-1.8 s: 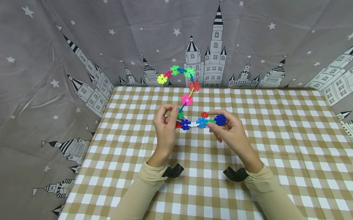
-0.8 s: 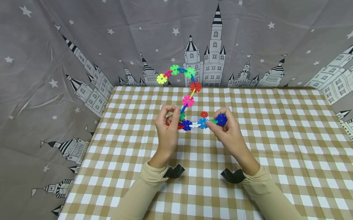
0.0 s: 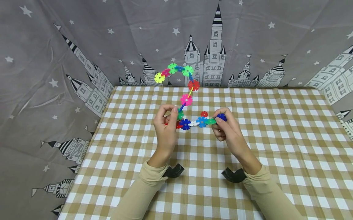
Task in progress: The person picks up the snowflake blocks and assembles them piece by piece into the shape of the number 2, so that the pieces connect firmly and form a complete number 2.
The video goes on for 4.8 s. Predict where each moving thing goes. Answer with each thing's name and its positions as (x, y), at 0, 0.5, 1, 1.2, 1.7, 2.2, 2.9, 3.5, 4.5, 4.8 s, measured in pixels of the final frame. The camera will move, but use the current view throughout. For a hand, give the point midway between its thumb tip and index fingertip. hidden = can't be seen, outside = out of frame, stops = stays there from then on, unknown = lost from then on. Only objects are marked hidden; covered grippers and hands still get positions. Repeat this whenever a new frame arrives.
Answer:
right hand: (208, 117) (208, 117) (209, 117) (209, 117) (210, 115) (203, 121) (203, 120) (214, 109) (199, 114) (200, 118)

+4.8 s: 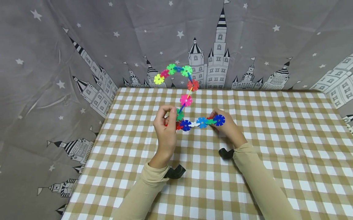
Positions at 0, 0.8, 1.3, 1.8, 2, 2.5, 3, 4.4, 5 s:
multicolored snowflake block number 2: (186, 100) (186, 100) (186, 100) (188, 102) (188, 102) (191, 103) (192, 103) (196, 105) (195, 105)
red snowflake block: (210, 119) (233, 120) (231, 121) (232, 124) (232, 125) (234, 124) (234, 128) hidden (235, 132)
left hand: (169, 109) (169, 109) (170, 108) (172, 109) (172, 109) (174, 110) (175, 110) (178, 111) (178, 111)
right hand: (203, 120) (228, 118) (225, 121) (225, 123) (225, 125) (220, 126) (212, 127) (213, 131) (210, 130)

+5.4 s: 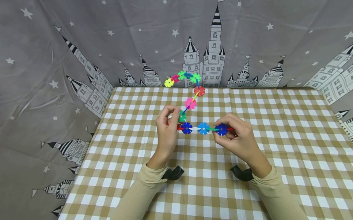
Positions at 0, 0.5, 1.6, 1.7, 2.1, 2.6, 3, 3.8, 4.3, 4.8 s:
red snowflake block: (231, 130) (232, 130) (231, 131) (231, 131) (231, 131) (230, 130) (230, 125) (226, 126) stops
right hand: (208, 129) (208, 129) (208, 130) (208, 130) (209, 129) (208, 129) (213, 123) (216, 127) stops

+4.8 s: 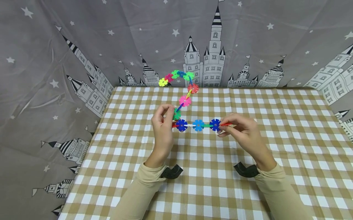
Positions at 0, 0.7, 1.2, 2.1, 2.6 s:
multicolored snowflake block number 2: (185, 101) (186, 102) (190, 103) (201, 128) (202, 131)
red snowflake block: (224, 125) (228, 126) (230, 123) (229, 143) (229, 146)
left hand: (169, 107) (170, 108) (173, 108) (188, 131) (189, 135)
right hand: (214, 126) (213, 129) (213, 125) (221, 144) (221, 148)

